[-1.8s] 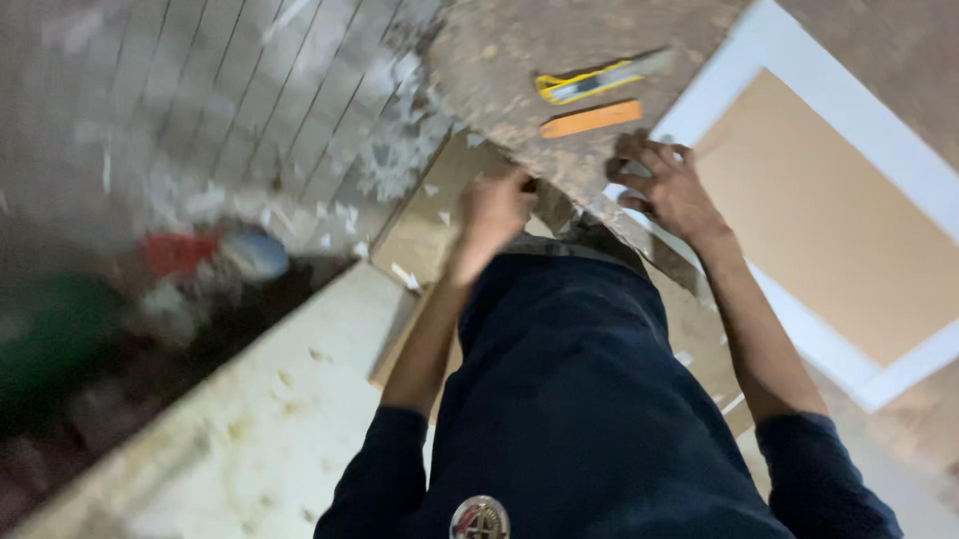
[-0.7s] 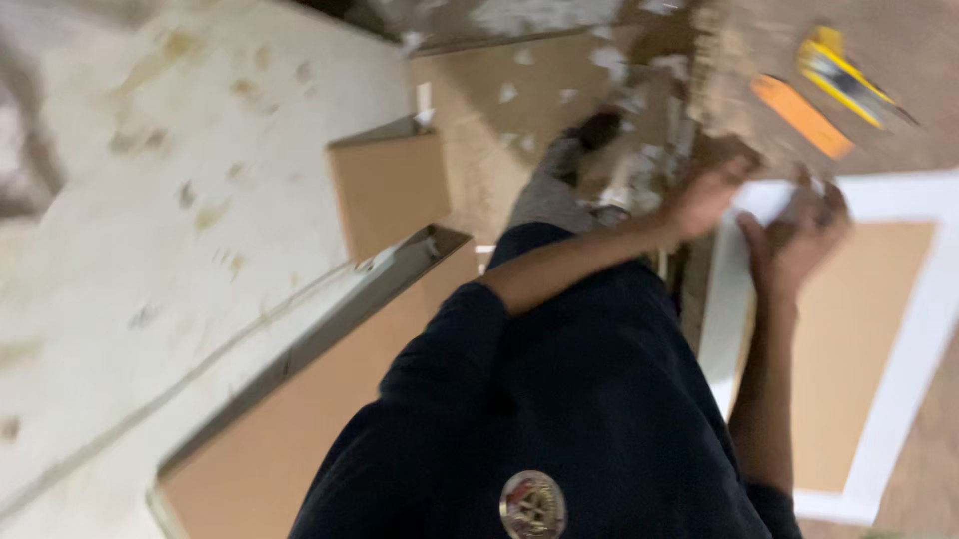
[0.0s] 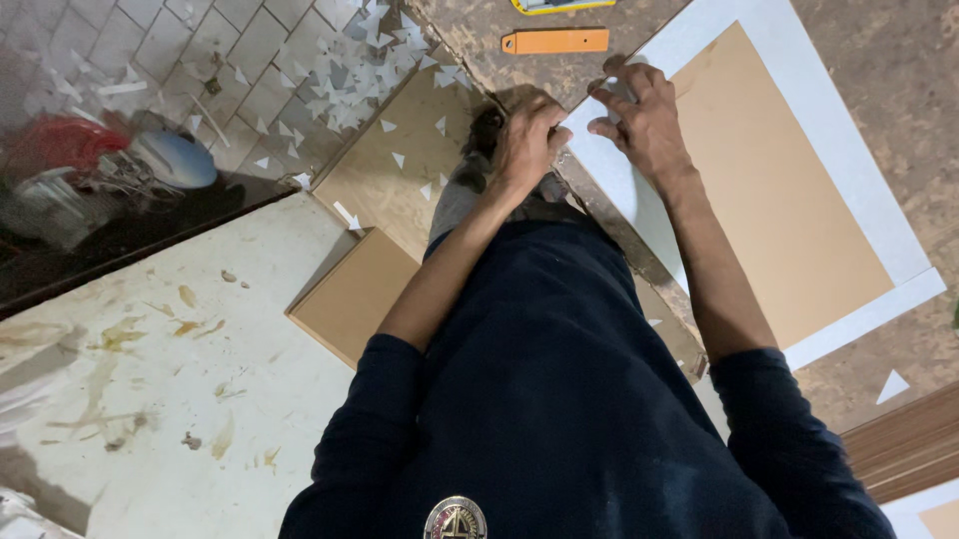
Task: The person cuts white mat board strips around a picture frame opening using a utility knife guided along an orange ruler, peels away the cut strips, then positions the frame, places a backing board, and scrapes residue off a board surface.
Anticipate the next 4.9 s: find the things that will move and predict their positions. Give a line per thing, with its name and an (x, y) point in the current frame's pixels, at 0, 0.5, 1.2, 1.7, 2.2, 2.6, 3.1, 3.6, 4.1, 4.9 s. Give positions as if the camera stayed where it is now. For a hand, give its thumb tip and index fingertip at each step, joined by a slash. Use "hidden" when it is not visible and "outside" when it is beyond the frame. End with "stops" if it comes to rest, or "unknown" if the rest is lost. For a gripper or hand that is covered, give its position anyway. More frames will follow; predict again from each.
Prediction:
orange ruler: (556, 42) (556, 42) (562, 56) (583, 108) (596, 114) (614, 116) (600, 122) (575, 145) (595, 140) (585, 141)
left hand: (573, 131)/(567, 113) (585, 124)/(584, 108) (549, 71)/(562, 22) (561, 109)/(586, 89) (578, 122)/(589, 112) (591, 126)/(615, 126) (572, 118)/(597, 114) (550, 136)/(580, 137) (564, 137)/(591, 130) (568, 135)/(598, 135)
right hand: (589, 133)/(591, 91) (599, 153)/(611, 109) (585, 170)/(613, 127) (579, 177)/(618, 168) (590, 177)/(636, 174) (611, 178)/(650, 173) (613, 178)/(654, 173) (613, 174)/(654, 171) (606, 173)/(650, 172) (604, 171)/(649, 169)

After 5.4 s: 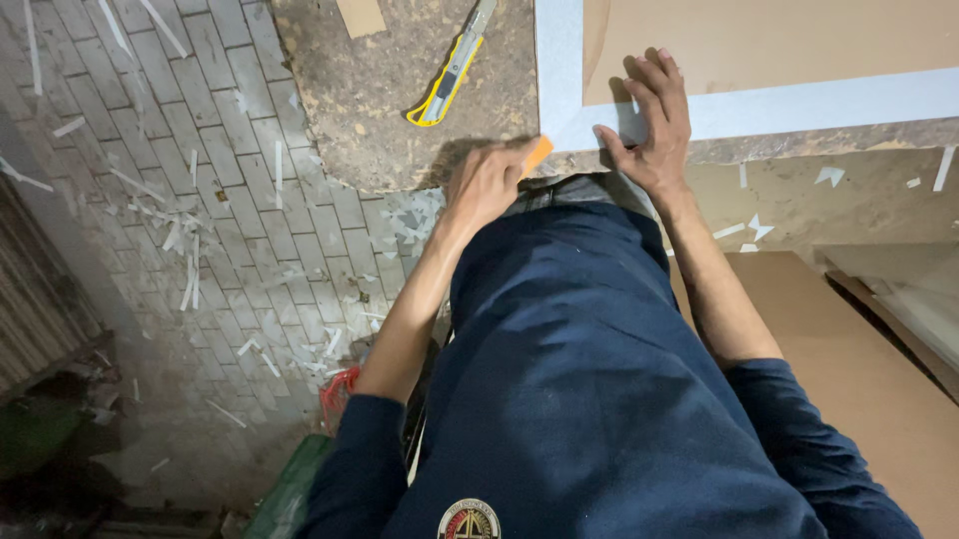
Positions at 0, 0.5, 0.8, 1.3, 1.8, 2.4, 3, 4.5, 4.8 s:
orange ruler: (527, 162) (507, 107) (514, 112) (491, 118) (475, 132) stops
left hand: (516, 165)/(533, 141) (524, 122)/(502, 108) (529, 128)/(511, 108) (492, 139)/(483, 104) (553, 131)/(528, 86) (540, 119)/(520, 83) (548, 134)/(519, 78) (560, 112)/(503, 53) (562, 106)/(504, 50)
right hand: (594, 125)/(626, 84) (584, 132)/(599, 101) (568, 157)/(572, 131) (564, 137)/(574, 97) (547, 120)/(556, 79) (559, 125)/(569, 106) (560, 181)/(561, 143) (564, 185)/(574, 129) (560, 180)/(578, 120)

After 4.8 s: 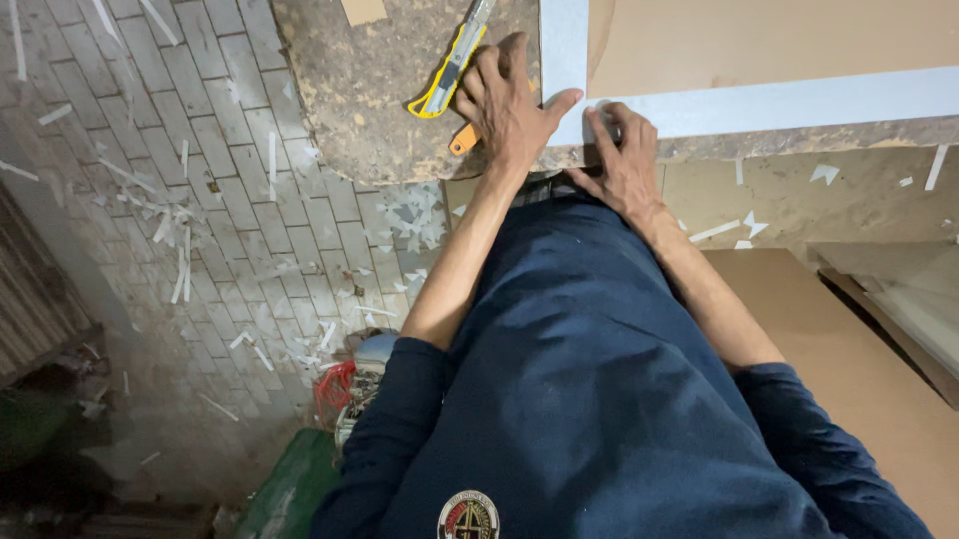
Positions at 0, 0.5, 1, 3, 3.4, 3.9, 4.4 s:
brown board with white border: (776, 33) (776, 33) (776, 33) hidden outside outside outside
orange ruler: (491, 115) (491, 115) (491, 113) (392, 73) (440, 74) (613, 96) (629, 101)
left hand: (578, 95)/(520, 36) (559, 123)/(521, 42) (532, 115)/(504, 48) (401, 92)/(400, 67) (448, 91)/(441, 69) (607, 119)/(607, 78) (607, 124)/(616, 98)
right hand: (571, 173)/(592, 110) (576, 171)/(569, 137) (598, 155)/(614, 107) unknown

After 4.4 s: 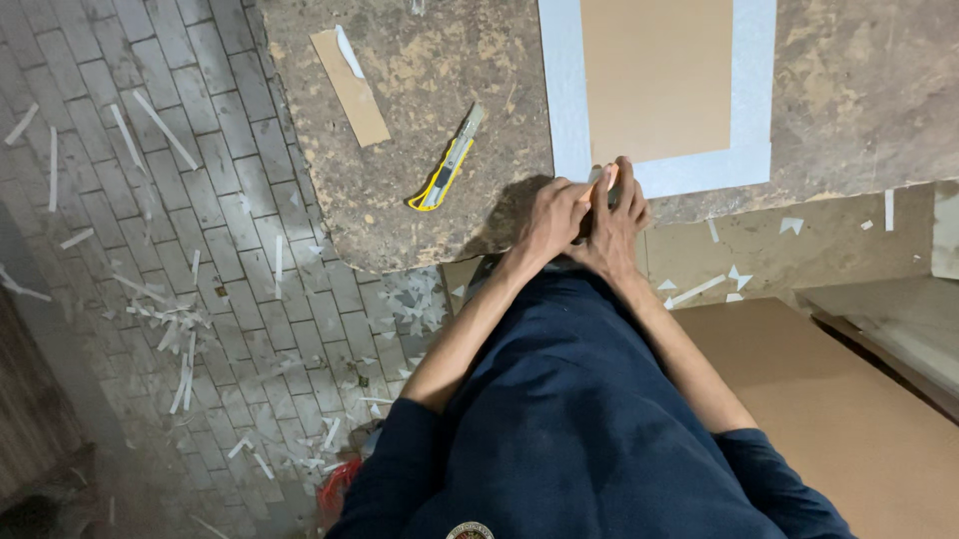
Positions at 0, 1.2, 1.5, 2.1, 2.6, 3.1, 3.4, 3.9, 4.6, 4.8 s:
orange ruler: (596, 186) (581, 198) (578, 198) (578, 200) (580, 199) (590, 194) (583, 199) (578, 199) (484, 177) (481, 182)
yellow utility knife: (448, 162) (534, 173) (528, 167) (526, 174) (556, 184) (574, 192) (553, 220) (482, 181) (418, 160) (418, 160)
left hand: (583, 203)/(586, 183) (530, 210)/(523, 180) (526, 204)/(517, 174) (535, 201)/(524, 168) (555, 223)/(560, 182) (573, 225)/(579, 191) (546, 257)/(559, 222) (483, 221)/(477, 178) (531, 195)/(528, 171) (536, 195)/(534, 170)
right hand: (553, 229)/(607, 161) (551, 239)/(607, 172) (551, 240)/(607, 172) (554, 242)/(606, 173) (558, 247)/(605, 172) (578, 249)/(607, 177) (565, 247)/(606, 176) (556, 248)/(603, 169) (556, 210)/(567, 176) (548, 206)/(553, 182)

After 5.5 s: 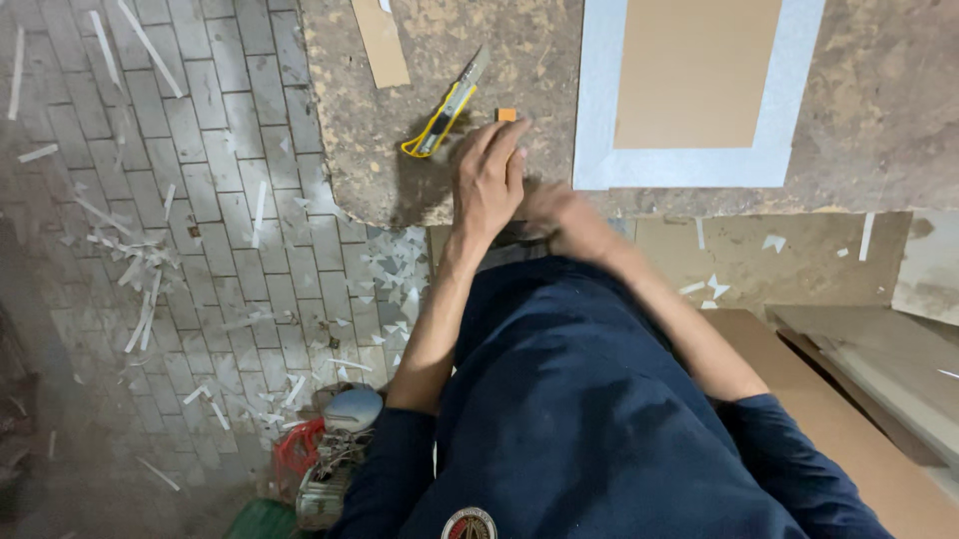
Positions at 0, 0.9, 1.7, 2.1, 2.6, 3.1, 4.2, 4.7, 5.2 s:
left hand: (520, 155)/(524, 126) (589, 182)/(591, 173) (575, 179)/(583, 169) (569, 179)/(582, 154) (579, 179)/(580, 159) (586, 187)/(583, 186) (383, 27)/outside (406, 19)/outside (407, 25)/outside
right hand: (546, 234)/(522, 217) (629, 163)/(636, 158) (619, 165)/(633, 168) (619, 167)/(631, 163) (620, 172)/(626, 161) (622, 172)/(626, 160) (628, 159)/(643, 158) (644, 141)/(661, 140) (647, 140)/(663, 139)

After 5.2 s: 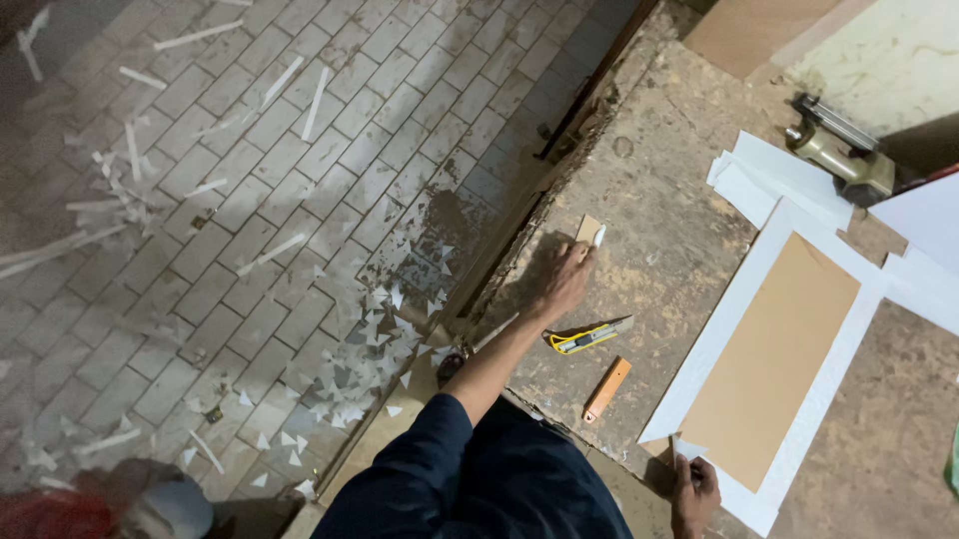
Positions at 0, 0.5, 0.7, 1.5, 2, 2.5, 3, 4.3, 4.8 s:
left hand: (582, 270)/(597, 244) (624, 360)/(651, 355) (616, 416)/(648, 421) (617, 430)/(644, 436) (613, 420)/(645, 436) (603, 424)/(632, 440) (594, 424)/(625, 441) (585, 424)/(636, 451) (577, 434)/(622, 446)
right hand: (682, 445)/(690, 451) (667, 452)/(676, 466) (659, 459)/(670, 457) (656, 458)/(668, 461) stops

